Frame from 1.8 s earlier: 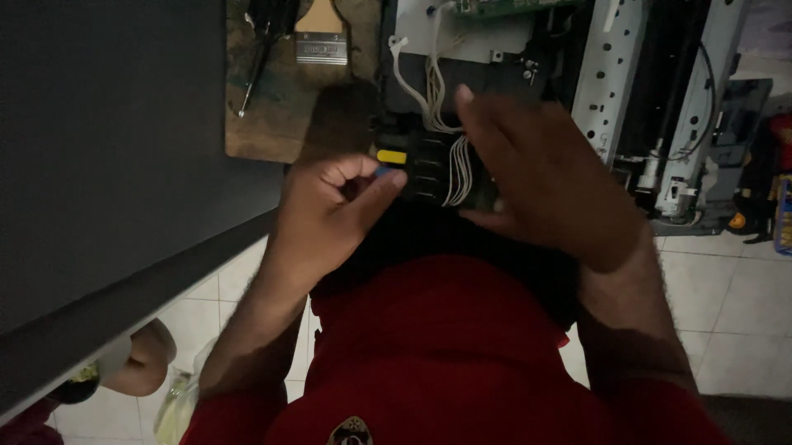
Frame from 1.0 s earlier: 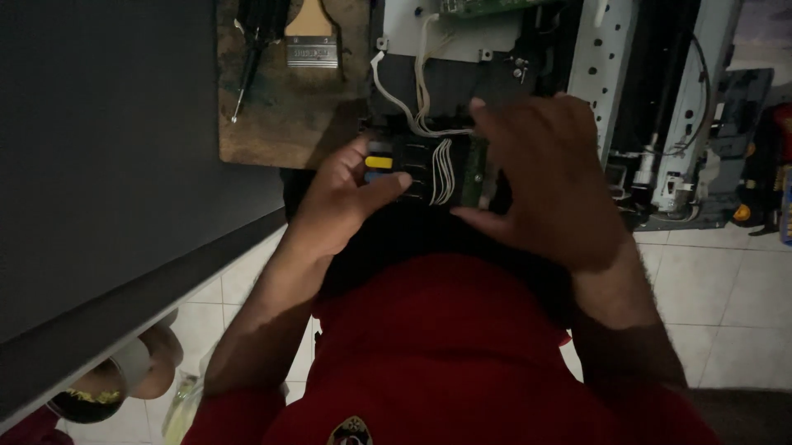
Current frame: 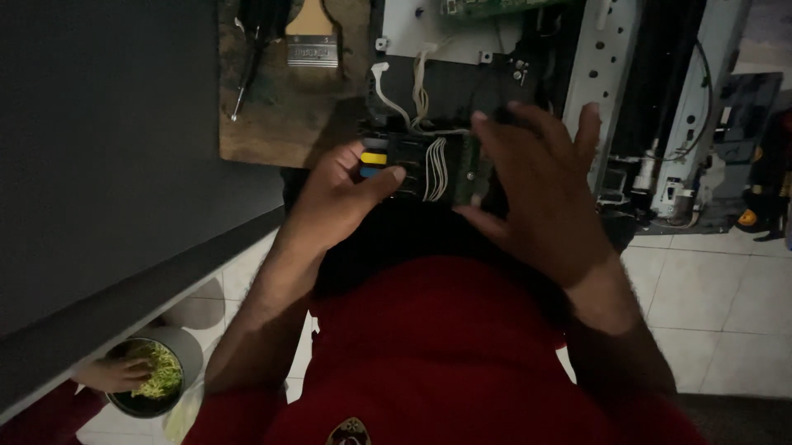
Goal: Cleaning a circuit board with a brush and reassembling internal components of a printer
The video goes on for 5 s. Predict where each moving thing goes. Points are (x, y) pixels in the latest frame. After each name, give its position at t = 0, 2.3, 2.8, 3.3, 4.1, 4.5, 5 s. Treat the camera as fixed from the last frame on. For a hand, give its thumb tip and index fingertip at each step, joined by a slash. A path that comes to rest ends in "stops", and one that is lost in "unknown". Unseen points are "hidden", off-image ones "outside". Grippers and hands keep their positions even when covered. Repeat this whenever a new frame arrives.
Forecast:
open printer chassis: (540, 62) (508, 122) (504, 120) (501, 100) outside (568, 5) (563, 16)
white wire bundle with connectors: (402, 101) (402, 101) (402, 101) (402, 101) (415, 89) (469, 72) (471, 75)
left hand: (400, 169)/(405, 154) (379, 124)/(371, 99) (377, 126)/(365, 98) (386, 119)/(382, 100) (412, 106)/(396, 78) (466, 95)/(451, 72) (469, 99)/(436, 89)

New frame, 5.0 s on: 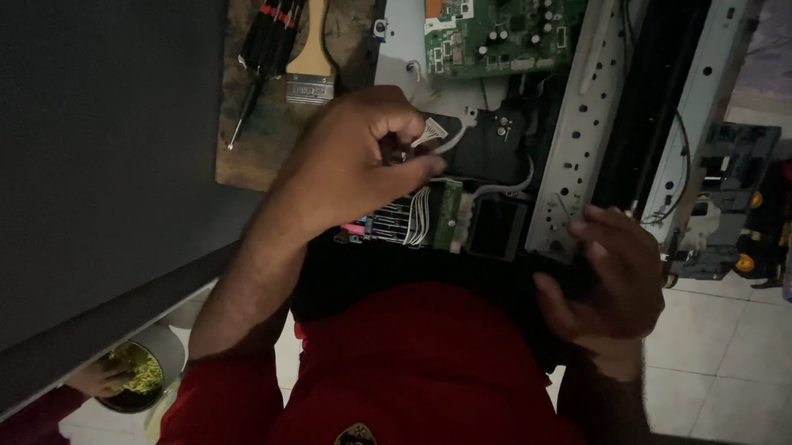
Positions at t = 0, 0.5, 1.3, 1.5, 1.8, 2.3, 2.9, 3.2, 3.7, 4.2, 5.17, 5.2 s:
white wire bundle with connectors: (438, 140) (416, 139) (424, 138) (428, 134) (427, 136) (419, 135) (422, 133) (420, 129) (420, 132) (405, 132) stops
left hand: (438, 160)/(405, 149) (417, 152)/(399, 146) (429, 147)/(400, 167) (432, 145)/(397, 164) (430, 147)/(399, 157) (415, 158)/(420, 120) (422, 161)/(401, 150) (421, 157)/(407, 139) (412, 154)/(396, 145) (405, 137)/(389, 124) (400, 135)/(379, 131) (399, 134)/(381, 126)
right hand: (541, 273)/(600, 247) (535, 270)/(579, 241) (533, 268)/(571, 238) (535, 269)/(573, 241) (532, 272)/(565, 245) (531, 268)/(566, 242) (532, 268)/(561, 240) (533, 268)/(562, 241) (536, 271)/(567, 243) (540, 272)/(569, 243) stops

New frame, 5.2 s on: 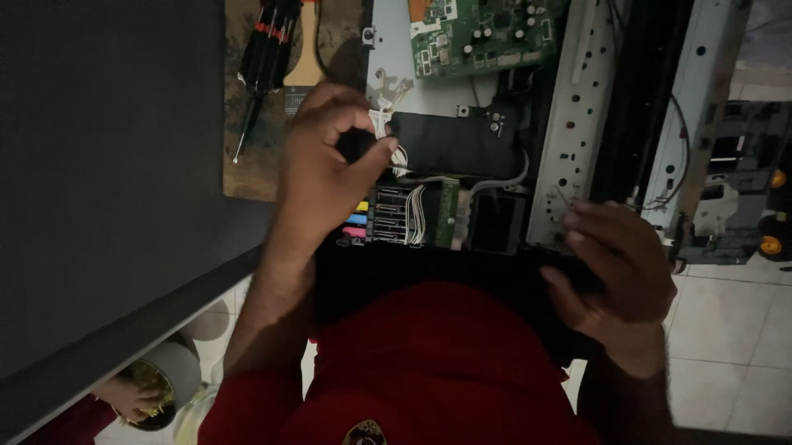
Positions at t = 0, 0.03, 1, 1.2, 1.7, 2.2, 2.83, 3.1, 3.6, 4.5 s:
open printer chassis: (522, 89) (523, 88) (553, 55) (578, 50) (568, 63) (563, 40) (500, 63) (502, 71) (523, 39) (516, 79)
white wire bundle with connectors: (389, 133) (389, 132) (601, 204) stops
left hand: (393, 139)/(371, 136) (392, 138)/(373, 132) (400, 207)/(392, 186) (446, 237)/(436, 227) (393, 161)/(356, 62) outside (321, 219)/(292, 183) (283, 224)/(293, 180) (269, 216)/(291, 181) (226, 92)/(228, 75)
right hand: (544, 268)/(572, 235) (545, 268)/(573, 236) (679, 292)/(732, 251) outside (787, 260)/(708, 205) (741, 268)/(717, 228) outside outside outside outside

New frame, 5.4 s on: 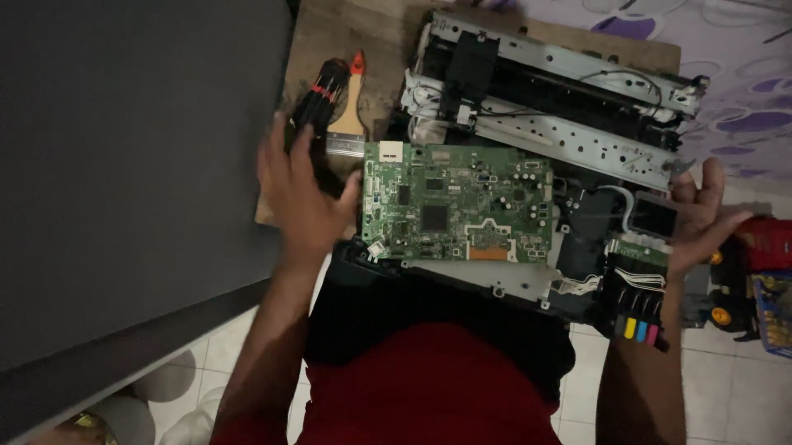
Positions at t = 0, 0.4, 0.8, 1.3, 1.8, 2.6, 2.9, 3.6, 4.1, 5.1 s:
black and red multi-bit screwdriver: (312, 114) (317, 110) (317, 110) (311, 92) (295, 104) (305, 115) stops
wooden paintbrush with red tip: (350, 114) (350, 114) (350, 114) (342, 94) (334, 94) (342, 99) stops
left hand: (357, 168)/(310, 128) (364, 162)/(298, 115) (360, 167)/(303, 112) (362, 145)/(346, 106) (358, 150)/(333, 108) (273, 225)/(285, 224) (276, 208)/(291, 223) (281, 210)/(293, 215) (285, 216)/(296, 195) (281, 216)/(306, 198)
right hand: (735, 220)/(711, 164) (732, 217)/(713, 164) (731, 213)/(711, 163) (727, 213)/(713, 164) (727, 214)/(712, 165) (747, 263)/(703, 217) (741, 257)/(696, 211) (754, 250)/(701, 207) (746, 256)/(701, 212) (750, 265)/(720, 218)

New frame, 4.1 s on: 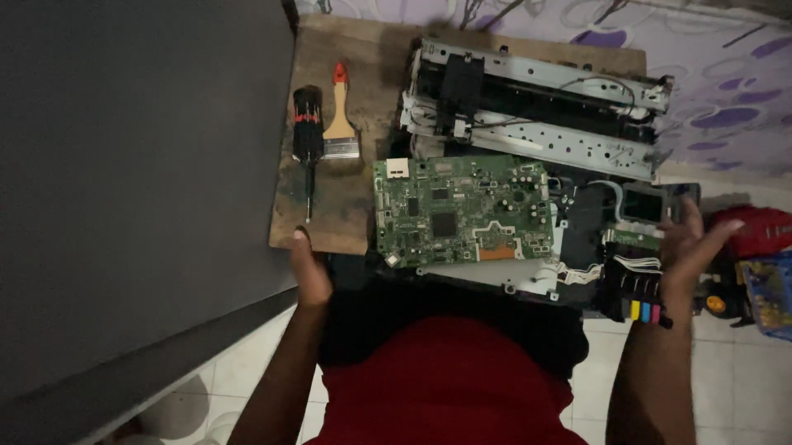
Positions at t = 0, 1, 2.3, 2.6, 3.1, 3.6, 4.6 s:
thin dark flexible strip: (544, 99) (544, 99) (544, 99) (544, 99) (544, 99) (544, 99) (547, 132)
left hand: (296, 235)/(304, 215) (291, 236)/(312, 218) (291, 238)/(311, 220) (292, 241)/(303, 210) (292, 240)/(295, 213) (291, 241)/(296, 218) (284, 248)/(301, 232)
right hand: (733, 231)/(686, 197) (738, 239)/(705, 200) (738, 235)/(708, 204) (744, 243)/(723, 213) (710, 224)/(710, 213) (753, 174)/(768, 164) (672, 105)/(670, 109)

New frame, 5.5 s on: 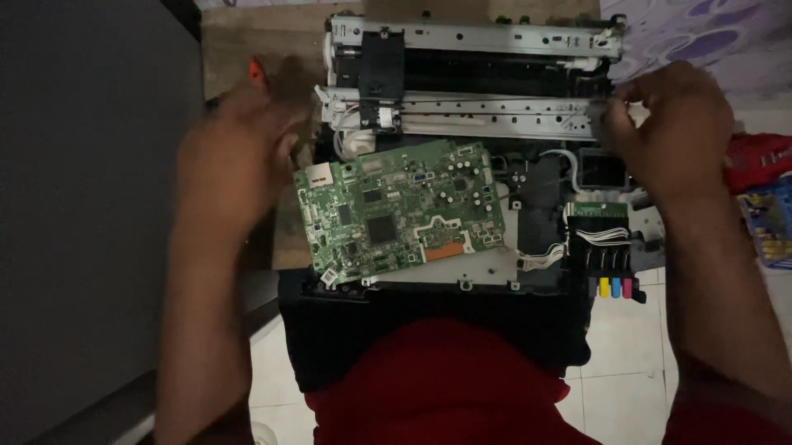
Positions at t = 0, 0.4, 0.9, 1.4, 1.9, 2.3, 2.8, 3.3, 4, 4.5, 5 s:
thin dark flexible strip: (476, 114) (468, 115) (464, 107) stops
left hand: (283, 147)/(300, 115) (309, 111)/(331, 100) (305, 109)/(317, 98) (326, 104)/(336, 105) (326, 108)/(330, 103) (331, 109)/(328, 104) (332, 107)/(328, 102) (339, 108)/(331, 104) stops
right hand: (619, 100)/(626, 96) (623, 110)/(625, 105) (611, 116)/(624, 110) (604, 115)/(618, 110) (606, 112)/(623, 116) (615, 114)/(623, 109) (619, 121)/(624, 111) (627, 114)/(625, 112) (616, 121)/(609, 112) stops

